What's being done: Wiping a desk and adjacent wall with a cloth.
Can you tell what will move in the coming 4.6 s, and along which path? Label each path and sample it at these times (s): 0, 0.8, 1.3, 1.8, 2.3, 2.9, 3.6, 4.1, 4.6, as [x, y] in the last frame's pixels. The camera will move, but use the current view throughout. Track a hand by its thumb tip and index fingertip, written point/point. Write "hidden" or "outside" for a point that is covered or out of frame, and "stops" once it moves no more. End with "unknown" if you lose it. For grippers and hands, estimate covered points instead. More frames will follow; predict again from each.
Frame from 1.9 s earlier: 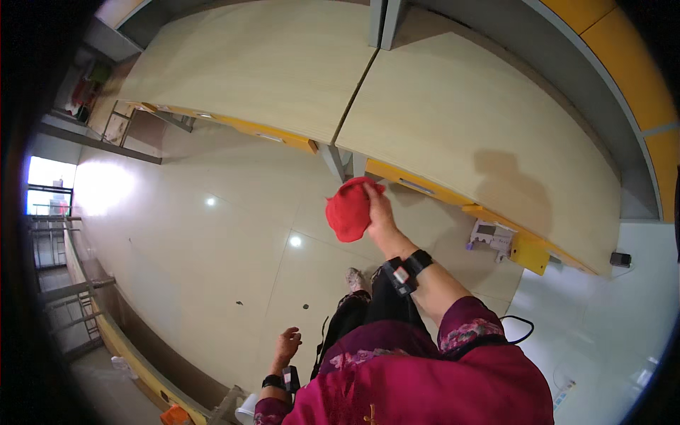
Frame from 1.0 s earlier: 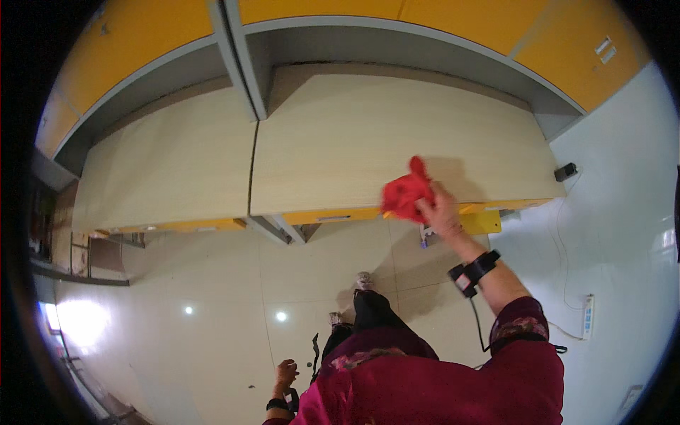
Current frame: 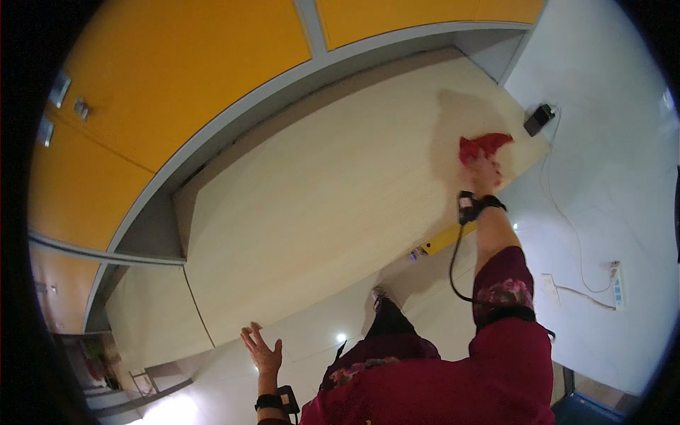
red cloth: [480, 148] [501, 143] [372, 155] [474, 94] [360, 202] [211, 280] [225, 322] [212, 279] [286, 256]
left hand: [278, 345]/[251, 325] [272, 338]/[251, 319] [304, 331]/[279, 307] [324, 327]/[293, 306] [334, 321]/[307, 302] [353, 383]/[345, 377] [318, 387]/[313, 383] [290, 382]/[287, 377] [263, 395]/[261, 389]
right hand: [465, 160]/[476, 152] [501, 159]/[509, 150] [390, 178]/[382, 166] [460, 103]/[464, 97] [384, 203]/[370, 195] [231, 283]/[228, 271] [242, 318]/[230, 318] [231, 292]/[221, 282] [291, 262]/[293, 250]

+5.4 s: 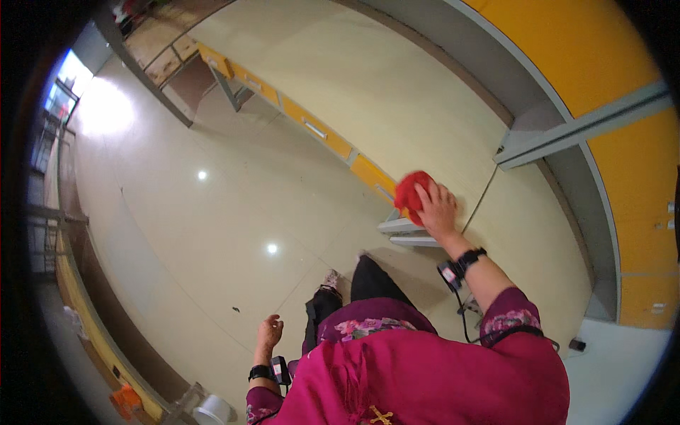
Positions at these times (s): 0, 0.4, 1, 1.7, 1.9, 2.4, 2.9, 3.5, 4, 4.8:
red cloth: [412, 194] [373, 167] [372, 171] [399, 209] [415, 220] [341, 181] [377, 204] [344, 233] [340, 240] [324, 257]
yellow desk drawer: [376, 181] [376, 181] [376, 181] [376, 181] [376, 181] [376, 181] [398, 201] [379, 206] [371, 202] [362, 203]
left hand: [283, 323]/[279, 317] [291, 325]/[287, 318] [293, 342]/[289, 336] [276, 331]/[274, 326] [272, 328]/[271, 323] [233, 257]/[235, 250] [202, 227]/[206, 222] [206, 203]/[210, 199] [210, 190]/[215, 186] [216, 191]/[221, 187]
right hand: [420, 209]/[418, 185] [377, 189]/[370, 177] [379, 194]/[376, 184] [407, 228]/[401, 218] [409, 234]/[406, 226] [340, 197]/[339, 186] [393, 206]/[398, 197] [357, 235]/[365, 224] [351, 239]/[357, 229] [336, 252]/[341, 244]

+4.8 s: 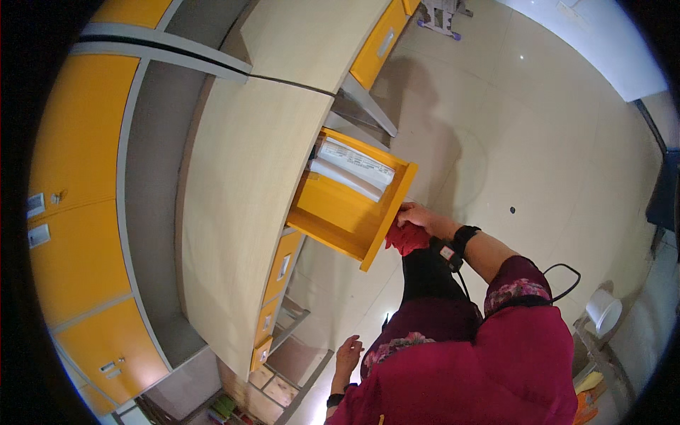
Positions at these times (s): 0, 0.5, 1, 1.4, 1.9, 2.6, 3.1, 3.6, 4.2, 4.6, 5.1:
red cloth: [406, 236] [401, 238] [340, 204] [385, 234] [401, 248] [405, 252] [407, 256] [408, 258] [413, 254] stops
yellow desk drawer: [348, 198] [357, 199] [305, 181] [317, 199] [357, 198] [354, 193] stops
blue and white ID card in plastic sleeve: hidden [314, 152] [314, 152] [314, 152] [314, 152] [314, 152] [314, 152] [317, 171] [311, 186] [309, 187] [315, 185]
left hand: [360, 343]/[358, 337] [358, 338]/[357, 332] [365, 343]/[364, 337] [367, 343]/[367, 338] [360, 327]/[359, 321] [321, 249]/[319, 238] [320, 186]/[302, 175] [318, 199]/[299, 188] [305, 209]/[300, 205] [303, 210]/[297, 204] [316, 213]/[310, 201]
right hand: [398, 225]/[390, 218] [393, 225]/[386, 220] [331, 190]/[330, 191] [378, 220]/[369, 213] [395, 237]/[385, 227] [399, 241]/[388, 231] [401, 247]/[388, 234] [402, 246]/[389, 237] [404, 242]/[396, 237] stops

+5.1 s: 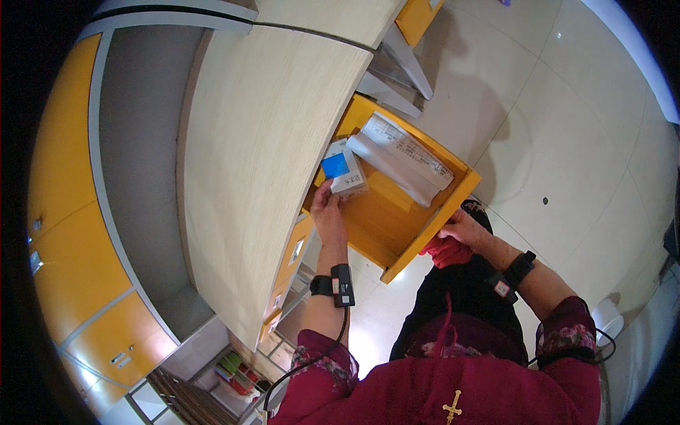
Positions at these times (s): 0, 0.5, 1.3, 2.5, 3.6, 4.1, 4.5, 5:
blue and white ID card in plastic sleeve: [341, 168] [359, 205] [367, 220] [360, 206] [355, 199] [337, 154] [340, 147] hidden
left hand: [338, 194]/[331, 179] [331, 206]/[334, 197] [340, 213]/[349, 209] [347, 212]/[348, 206] [335, 204]/[341, 202] [330, 187]/[325, 171] [359, 177]/[342, 162] [355, 169]/[336, 148]

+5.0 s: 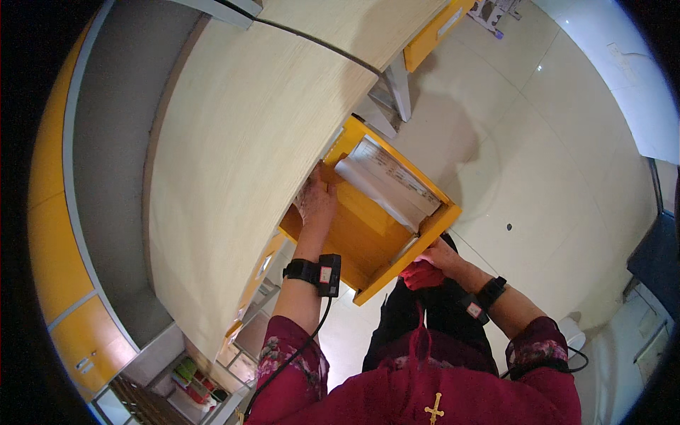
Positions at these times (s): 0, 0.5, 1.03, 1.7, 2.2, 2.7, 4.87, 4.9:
red cloth: [422, 274] [366, 225] [346, 198] [360, 199] [347, 191] [338, 200] [287, 275] [292, 257]
yellow desk drawer: [372, 212] [341, 188] [327, 180] [338, 175] [330, 170] [331, 163] [327, 181] [327, 181]
left hand: [333, 187]/[316, 164] [313, 265]/[308, 250] [335, 271]/[332, 259] [335, 288]/[329, 279] [343, 302]/[342, 293] [321, 252]/[311, 234] [330, 325]/[328, 316] [331, 326]/[329, 317]
right hand: [414, 255]/[407, 250] [361, 210]/[355, 205] [344, 183]/[336, 181] [358, 181]/[354, 177] [341, 167]/[338, 168] [330, 181]/[323, 176] [284, 245]/[277, 234] [290, 234]/[284, 221]

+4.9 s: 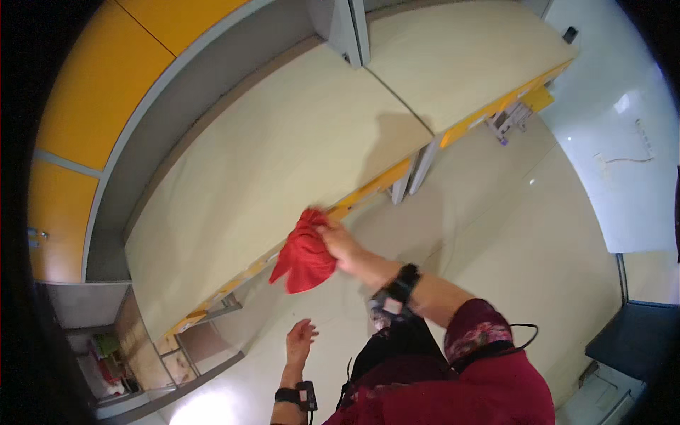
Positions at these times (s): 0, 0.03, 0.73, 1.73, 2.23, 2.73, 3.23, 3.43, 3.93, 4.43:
red cloth: [305, 253] [317, 238] [382, 131] [451, 110] [497, 88] [455, 105] [514, 62] [460, 51] [418, 117] [301, 191]
left hand: [309, 329]/[309, 321] [310, 330]/[310, 322] [319, 298]/[318, 290] [337, 304]/[339, 301] [365, 275]/[364, 271] [422, 254]/[419, 250] [414, 273]/[408, 270] [426, 285]/[420, 283] [417, 286]/[413, 282] [403, 326]/[398, 321]
right hand: [317, 224]/[311, 216] [329, 216]/[324, 207] [389, 128]/[389, 123] [454, 108]/[463, 109] [504, 87]/[505, 84] [450, 108]/[447, 101] [507, 60]/[508, 55] [448, 53]/[448, 46] [412, 110]/[401, 105] [302, 220]/[278, 219]

